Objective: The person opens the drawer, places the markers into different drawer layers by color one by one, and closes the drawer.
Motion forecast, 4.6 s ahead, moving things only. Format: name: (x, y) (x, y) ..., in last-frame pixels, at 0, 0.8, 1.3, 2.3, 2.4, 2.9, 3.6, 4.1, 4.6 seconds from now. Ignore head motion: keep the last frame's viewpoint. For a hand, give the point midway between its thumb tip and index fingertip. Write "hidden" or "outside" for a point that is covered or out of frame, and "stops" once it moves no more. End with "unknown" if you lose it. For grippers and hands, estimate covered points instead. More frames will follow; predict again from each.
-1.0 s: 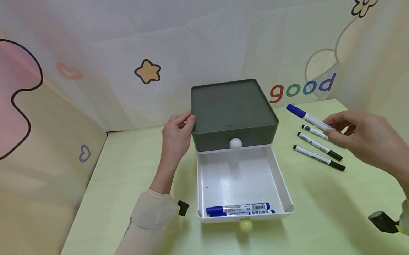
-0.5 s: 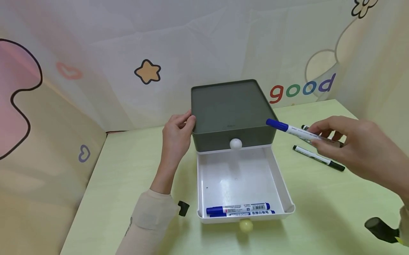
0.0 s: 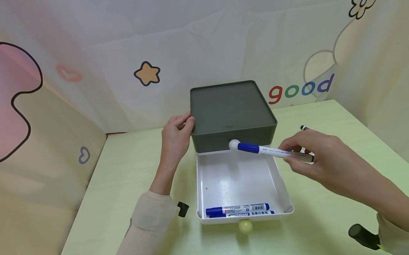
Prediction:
blue-capped whiteboard marker: (273, 152) (244, 178) (238, 184) (234, 192) (233, 192) (238, 201) stops
right hand: (282, 157) (253, 177) (246, 182) (238, 187) (238, 188) (240, 186) (250, 192) (259, 204) (254, 220)

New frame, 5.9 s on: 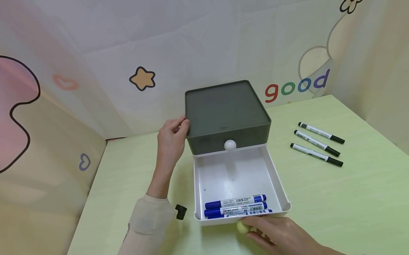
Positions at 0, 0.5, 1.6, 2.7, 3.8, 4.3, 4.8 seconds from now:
white drawer with yellow-green knob: (238, 185) (238, 181) (236, 173) (233, 166) (228, 158) stops
right hand: (241, 226) (241, 215) (240, 196) (235, 176) (233, 162) (233, 162) (241, 168)

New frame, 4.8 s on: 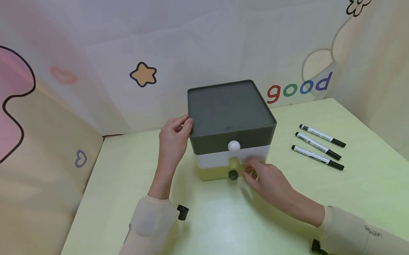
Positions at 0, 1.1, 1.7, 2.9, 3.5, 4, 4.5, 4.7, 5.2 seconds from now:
yellow-green drawer with dark knob: (229, 172) (230, 172) (232, 177) (239, 193) (238, 197) stops
right hand: (243, 169) (232, 174) (233, 182) (241, 214) (240, 225) (242, 228) (242, 232) (243, 232) (245, 229)

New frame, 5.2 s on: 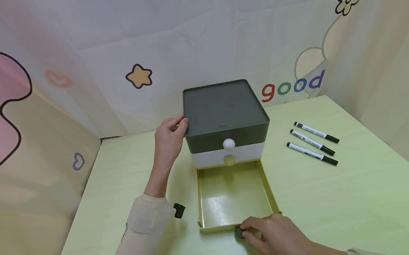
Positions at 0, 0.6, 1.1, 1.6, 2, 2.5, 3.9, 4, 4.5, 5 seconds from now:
black-capped whiteboard marker: (312, 154) (312, 154) (312, 154) (312, 154) (312, 154) (312, 154) (308, 152) (307, 151) (303, 150) (296, 152)
right hand: (242, 226) (259, 190) (291, 152) (313, 134) (314, 134) (310, 144) (300, 151) (299, 150) (295, 150) (289, 154)

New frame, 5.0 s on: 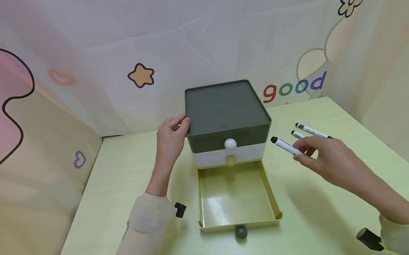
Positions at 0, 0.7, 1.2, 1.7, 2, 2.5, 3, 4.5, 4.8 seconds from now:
black-capped whiteboard marker: (297, 153) (266, 172) (252, 193) (252, 204) (252, 206) (242, 221) stops
right hand: (290, 155) (263, 173) (249, 192) (250, 202) (250, 205) (250, 206) (257, 191) (304, 146) (309, 142)

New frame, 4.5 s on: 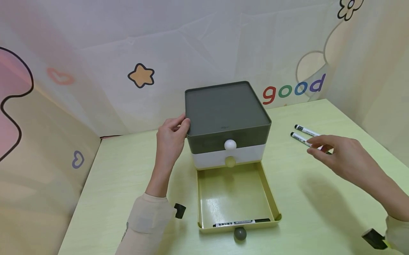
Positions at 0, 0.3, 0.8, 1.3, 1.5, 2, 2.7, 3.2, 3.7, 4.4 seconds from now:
right hand: (303, 148) (308, 144) (313, 140) (313, 137) (311, 136) (306, 137) (301, 139) (300, 141) (302, 140) (298, 138)

